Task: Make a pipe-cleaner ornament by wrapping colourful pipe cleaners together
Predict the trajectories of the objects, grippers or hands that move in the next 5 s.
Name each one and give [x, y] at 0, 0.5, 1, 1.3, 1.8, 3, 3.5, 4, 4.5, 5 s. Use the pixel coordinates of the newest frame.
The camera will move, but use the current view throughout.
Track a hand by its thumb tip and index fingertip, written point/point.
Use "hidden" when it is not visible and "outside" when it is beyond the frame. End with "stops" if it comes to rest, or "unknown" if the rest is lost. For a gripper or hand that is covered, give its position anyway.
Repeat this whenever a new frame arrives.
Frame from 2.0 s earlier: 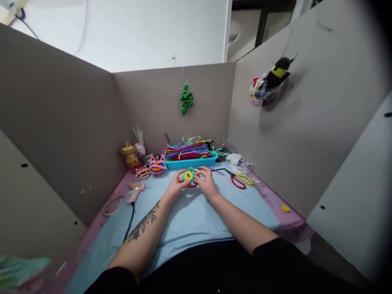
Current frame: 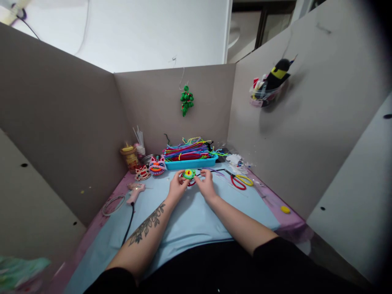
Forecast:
right hand: [195, 176]/[197, 172] [194, 180]/[191, 181] [192, 182]/[192, 184] [193, 182]/[192, 184] [193, 181]/[192, 182] [192, 178]/[192, 178] [192, 176]/[192, 181] [192, 177]/[192, 177] [195, 179]/[193, 180] [196, 175]/[196, 176]

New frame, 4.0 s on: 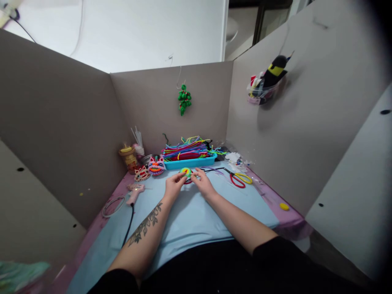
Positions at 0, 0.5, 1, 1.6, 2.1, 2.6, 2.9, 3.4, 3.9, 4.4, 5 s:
right hand: [192, 176]/[192, 176] [195, 178]/[193, 180] [195, 175]/[196, 175] [191, 180]/[192, 180] [188, 184]/[187, 183] [187, 184]/[187, 186] [193, 177]/[192, 176] [193, 177]/[192, 179] [192, 177]/[193, 180] [194, 176]/[194, 177] [197, 171]/[198, 173]

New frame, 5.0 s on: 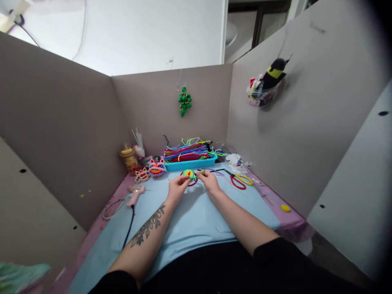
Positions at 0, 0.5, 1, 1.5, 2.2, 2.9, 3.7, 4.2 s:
left hand: [190, 180]/[189, 177] [190, 181]/[189, 178] [190, 180]/[185, 170] [187, 178]/[182, 172] [187, 179]/[182, 173] [188, 181]/[183, 178] stops
right hand: [198, 172]/[198, 174] [192, 177]/[192, 180] [194, 176]/[195, 179] [197, 175]/[197, 172] [194, 176]/[196, 178] [194, 178]/[195, 172] [192, 182]/[191, 182] [192, 182]/[191, 184]

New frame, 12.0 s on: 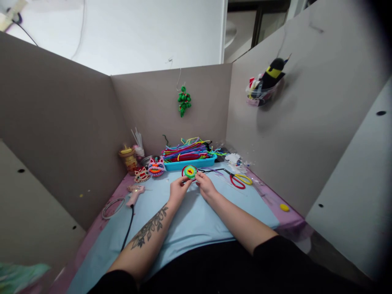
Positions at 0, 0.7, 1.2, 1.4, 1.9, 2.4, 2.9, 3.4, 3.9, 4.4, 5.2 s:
left hand: [191, 181]/[190, 179] [188, 178]/[188, 182] [188, 181]/[189, 182] [189, 183]/[190, 184] [189, 183]/[190, 185] [190, 182]/[191, 185] [185, 176]/[185, 181] [186, 176]/[187, 181] [189, 178]/[189, 182] [189, 178]/[188, 183] [187, 177]/[178, 178]

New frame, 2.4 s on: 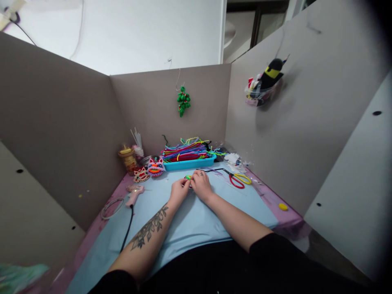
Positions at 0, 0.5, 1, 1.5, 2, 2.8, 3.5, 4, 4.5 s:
green and yellow coiled pipe-cleaner ornament: [188, 177] [186, 172] [188, 172] [189, 173] [189, 173] [182, 173] stops
left hand: [189, 181]/[191, 184] [184, 176]/[185, 181] [186, 176]/[187, 181] [188, 178]/[188, 182] [189, 178]/[187, 183] [186, 176]/[178, 178] [182, 176]/[175, 178] [182, 177]/[175, 178] unknown

